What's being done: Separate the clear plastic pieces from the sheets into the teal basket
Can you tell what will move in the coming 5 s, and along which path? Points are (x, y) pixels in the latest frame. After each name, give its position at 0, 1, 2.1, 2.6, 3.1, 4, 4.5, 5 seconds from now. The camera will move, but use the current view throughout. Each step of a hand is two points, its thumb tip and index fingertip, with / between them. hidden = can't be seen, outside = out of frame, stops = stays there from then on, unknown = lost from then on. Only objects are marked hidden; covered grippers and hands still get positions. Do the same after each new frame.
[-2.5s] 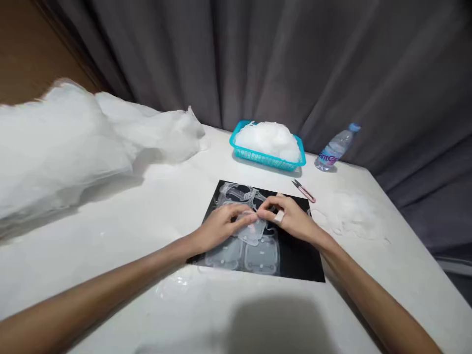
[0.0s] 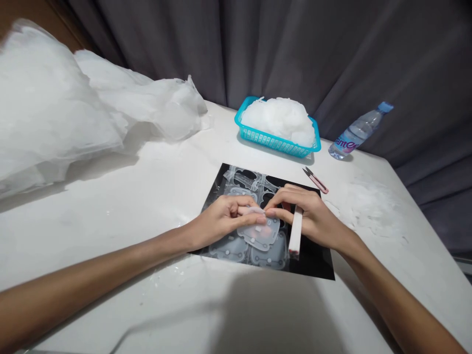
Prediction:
white craft knife: (296, 231) (306, 212) (328, 179) (343, 173) (316, 182) (295, 189) (307, 192) (282, 227)
clear plastic piece: (259, 227) (261, 227) (260, 219) (259, 219) (259, 218) (251, 151) hidden hidden
left hand: (269, 219)/(260, 225) (268, 218)/(258, 224) (247, 180)/(268, 207) (247, 179)/(267, 207) (259, 196)/(268, 204) (261, 135)/(256, 138) (251, 157)/(246, 152) (230, 228)/(248, 202)
right hand: (269, 215)/(268, 218) (276, 196)/(276, 205) (324, 174)/(327, 181) (340, 175)/(339, 176) (318, 171)/(319, 180) (296, 177)/(297, 182) (310, 173)/(301, 178) (252, 219)/(249, 224)

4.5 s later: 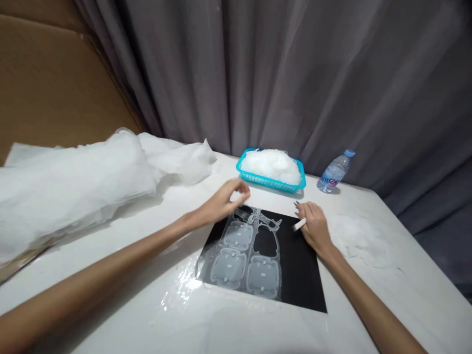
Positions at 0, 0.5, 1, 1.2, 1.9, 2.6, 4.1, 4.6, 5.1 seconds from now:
white craft knife: (299, 224) (271, 254) (265, 263) (266, 263) (268, 270) (259, 282) (264, 242) (262, 238) (280, 250)
clear plastic piece: (238, 235) (238, 235) (238, 235) (238, 235) (238, 235) (238, 235) (240, 246) (239, 243) (239, 240)
clear plastic cutout sheet: (251, 244) (251, 244) (251, 244) (251, 244) (251, 244) (251, 244) (247, 255) (247, 238) (240, 248)
left hand: (249, 197)/(246, 194) (232, 257)/(248, 234) (236, 269)/(251, 233) (235, 270)/(250, 232) (235, 269)/(249, 231) (236, 256)/(237, 225) (238, 245)/(244, 240) (244, 266)/(247, 279) (239, 224)/(241, 232)
right hand: (299, 207)/(295, 212) (248, 247)/(246, 252) (243, 257)/(243, 261) (242, 257)/(242, 262) (245, 260)/(244, 264) (242, 256)/(235, 242) (251, 225)/(247, 234) (260, 220)/(262, 228) (253, 232)/(253, 233)

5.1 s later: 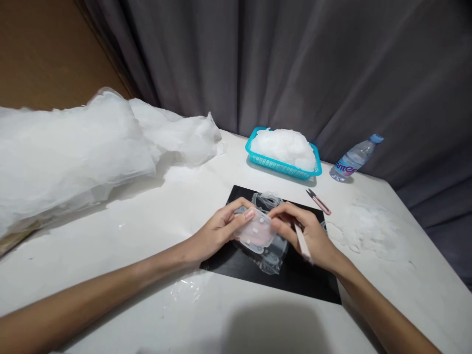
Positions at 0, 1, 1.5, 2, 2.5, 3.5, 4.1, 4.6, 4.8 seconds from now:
white craft knife: (302, 242) (293, 245) (294, 234) (296, 242) (290, 246) (265, 249) (281, 218) (317, 240) (310, 252)
clear plastic piece: (255, 229) (252, 236) (259, 222) (262, 223) (259, 227) (267, 125) hidden hidden hidden
clear plastic cutout sheet: (268, 248) (268, 248) (268, 248) (268, 248) (268, 248) (268, 248) (267, 219) (263, 211) (264, 210)
left hand: (257, 212)/(257, 219) (258, 231)/(253, 224) (259, 223)/(251, 219) (261, 226)/(255, 226) (257, 226)/(260, 229) (268, 123)/(263, 126) (258, 236)/(257, 214) (265, 264)/(276, 242) (265, 265)/(276, 242)
right hand: (271, 221)/(269, 221) (262, 231)/(262, 230) (275, 216)/(277, 221) (275, 217)/(273, 214) (268, 222)/(265, 222) (259, 227)/(259, 225) (277, 198)/(269, 200) (290, 230)/(286, 236) (282, 242)/(281, 243)

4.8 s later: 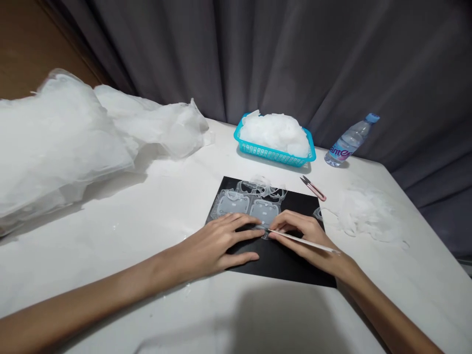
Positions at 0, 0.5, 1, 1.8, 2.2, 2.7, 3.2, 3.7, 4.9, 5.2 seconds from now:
white craft knife: (302, 241) (299, 243) (306, 248) (296, 262) (320, 198) (313, 230) (279, 223) (275, 211) (279, 216) (275, 224)
clear plastic piece: (263, 212) (263, 212) (263, 212) (263, 212) (282, 182) (245, 229) (245, 230) (261, 248) (242, 217) (242, 216)
clear plastic cutout sheet: (250, 202) (250, 202) (250, 202) (250, 202) (252, 201) (251, 201) (247, 199) (252, 208) (266, 226) (268, 231)
left hand: (256, 257)/(267, 233) (257, 256)/(267, 234) (256, 257)/(270, 234) (253, 258)/(261, 237) (252, 259)/(263, 235) (253, 218)/(255, 214) (252, 221)/(249, 222) (252, 256)/(257, 262) (222, 180)/(242, 200) (209, 174)/(245, 196)
right hand: (273, 233)/(273, 234) (272, 233)/(269, 236) (276, 234)/(272, 238) (270, 238)/(260, 230) (302, 181)/(295, 183) (275, 222)/(257, 224) (253, 216)/(257, 221) (275, 198)/(276, 204) (272, 200)/(277, 214) (269, 206)/(275, 216)

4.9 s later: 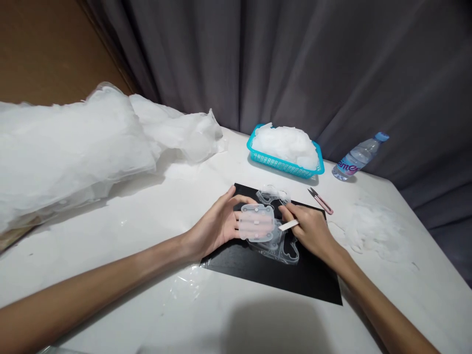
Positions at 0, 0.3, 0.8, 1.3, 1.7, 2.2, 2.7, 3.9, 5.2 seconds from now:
white craft knife: (288, 225) (284, 233) (282, 234) (280, 231) (286, 234) (324, 250) (309, 265) (309, 279) (289, 285)
clear plastic piece: (257, 223) (257, 223) (246, 222) (271, 110) hidden hidden hidden hidden hidden
clear plastic piece: (270, 241) (270, 241) (270, 241) (270, 241) (270, 241) (270, 241) (270, 241) (270, 241) (273, 227)
clear plastic cutout sheet: (276, 234) (277, 239) (271, 229) (271, 225) (272, 227) (275, 223) (275, 223) (275, 223) (281, 213)
left hand: (239, 187)/(256, 207) (228, 180)/(258, 203) (255, 214)/(253, 202) (280, 106)/(273, 95) (259, 184)/(259, 180) (250, 286)/(267, 246) (252, 290)/(269, 248) (255, 288)/(269, 250) (268, 235)/(263, 241)
right hand: (283, 209)/(286, 223) (279, 214)/(283, 225) (277, 214)/(280, 224) (276, 212)/(279, 222) (285, 210)/(284, 222) (298, 224)/(284, 225) (279, 248)/(275, 248) (280, 256)/(274, 259) (270, 248)/(265, 238)

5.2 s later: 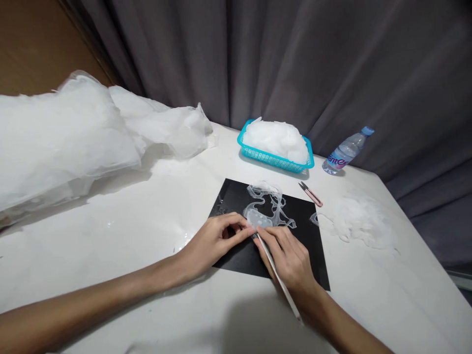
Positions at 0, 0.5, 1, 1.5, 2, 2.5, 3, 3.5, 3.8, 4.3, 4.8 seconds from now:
white craft knife: (277, 276) (323, 231) (305, 295) (279, 259) (282, 225) (291, 248) (293, 248) (279, 247) (292, 255) (293, 265) (311, 244)
clear plastic piece: (258, 219) (280, 210) (246, 232) (251, 252) (272, 255) (254, 236) (253, 248) (261, 242) (251, 234) (250, 238) (250, 240)
clear plastic cutout sheet: (268, 206) (267, 216) (266, 213) (266, 213) (267, 217) (265, 210) (263, 213) (262, 212) (267, 206) (267, 211) (277, 216)
left hand: (257, 229)/(253, 236) (244, 234)/(240, 239) (255, 227)/(254, 231) (261, 241)/(253, 256) (251, 262)/(272, 256) (258, 232)/(254, 242) (256, 244)/(258, 249) (253, 246)/(265, 245) (257, 226)/(251, 228) (261, 239)/(248, 230) (258, 246)/(248, 235)
right hand: (259, 242)/(254, 232) (301, 205)/(295, 206) (272, 266)/(249, 251) (259, 236)/(256, 229) (278, 214)/(280, 222) (272, 227)/(271, 231) (266, 234)/(265, 241) (271, 223)/(268, 231) (269, 233)/(264, 229) (270, 240)/(268, 240) (297, 216)/(291, 215)

